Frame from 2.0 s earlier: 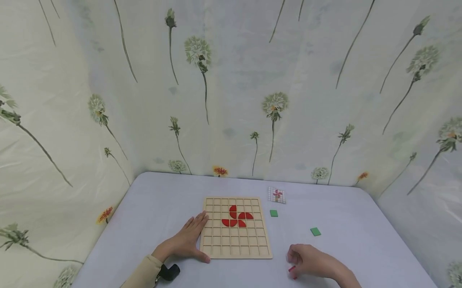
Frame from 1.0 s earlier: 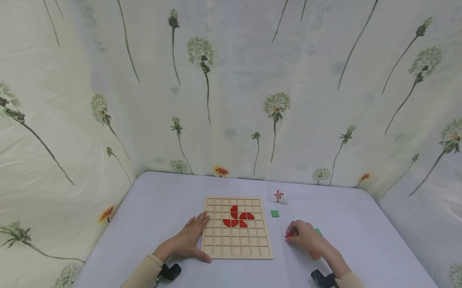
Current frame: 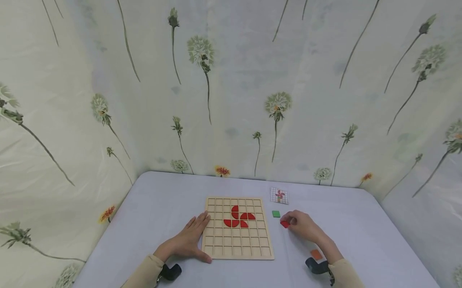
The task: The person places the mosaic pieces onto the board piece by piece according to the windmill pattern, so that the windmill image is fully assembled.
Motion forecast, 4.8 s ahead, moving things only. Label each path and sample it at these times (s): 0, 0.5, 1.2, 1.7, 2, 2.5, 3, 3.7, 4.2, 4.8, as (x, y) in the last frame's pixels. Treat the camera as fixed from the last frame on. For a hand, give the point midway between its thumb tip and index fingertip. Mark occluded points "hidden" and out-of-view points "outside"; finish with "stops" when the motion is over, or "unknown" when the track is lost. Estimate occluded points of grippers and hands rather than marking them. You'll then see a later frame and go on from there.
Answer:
red quarter-circle mosaic piece: (285, 224) (285, 225) (284, 221) (284, 223) (285, 230) (286, 228) (287, 227) (286, 226) (278, 223) (247, 231)
right hand: (292, 221) (294, 217) (288, 220) (290, 221) (293, 224) (291, 226) (291, 225) (291, 224) (282, 222) (254, 230)

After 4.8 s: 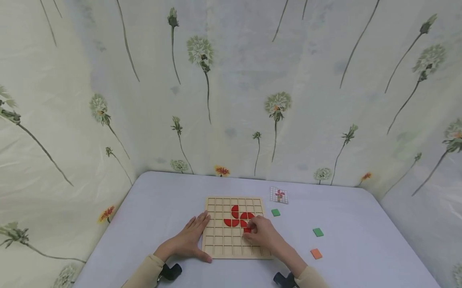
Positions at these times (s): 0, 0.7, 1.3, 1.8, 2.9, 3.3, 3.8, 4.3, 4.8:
right hand: (253, 229) (248, 230) (249, 234) (248, 234) (251, 229) (253, 228) (252, 228) (263, 218) (283, 212)

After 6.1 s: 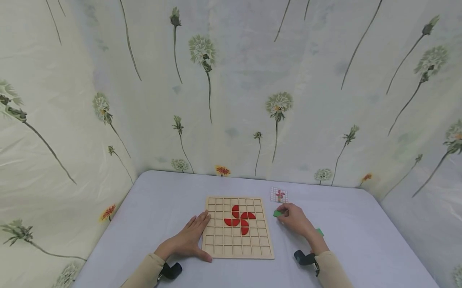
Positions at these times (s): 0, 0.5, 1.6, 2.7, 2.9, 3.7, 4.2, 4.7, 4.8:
green square mosaic piece: (278, 214) (264, 215) (234, 237) (236, 231) stops
right hand: (284, 211) (271, 214) (243, 234) (245, 228) (244, 228) (253, 227) (284, 239) (317, 252) (320, 253)

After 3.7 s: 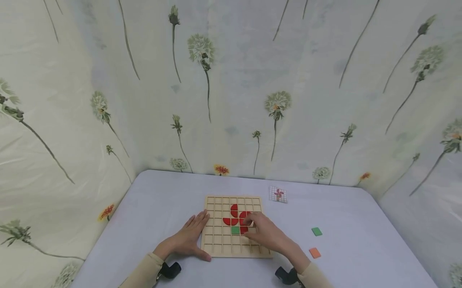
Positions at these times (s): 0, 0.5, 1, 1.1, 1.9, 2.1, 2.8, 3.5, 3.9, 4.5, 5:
orange square mosaic piece: (315, 253) (315, 253) (315, 253) (315, 253) (307, 247) (302, 242) (253, 234) (234, 239) stops
right hand: (252, 226) (283, 237) (316, 249) (318, 250) (310, 244) (304, 240) (261, 232) (241, 236) (243, 235) (243, 234) (257, 229)

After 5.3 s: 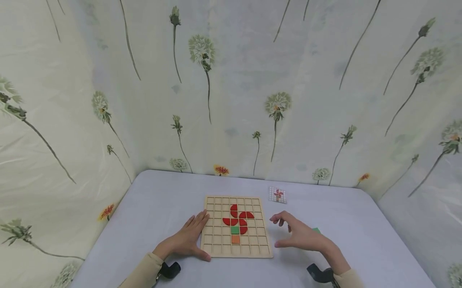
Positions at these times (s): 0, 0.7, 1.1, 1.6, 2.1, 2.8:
green square mosaic piece: (316, 230) (316, 230) (316, 232) (310, 230) (270, 229) hidden
right hand: (280, 228) (320, 228) (322, 229) (314, 227) (277, 226) unknown

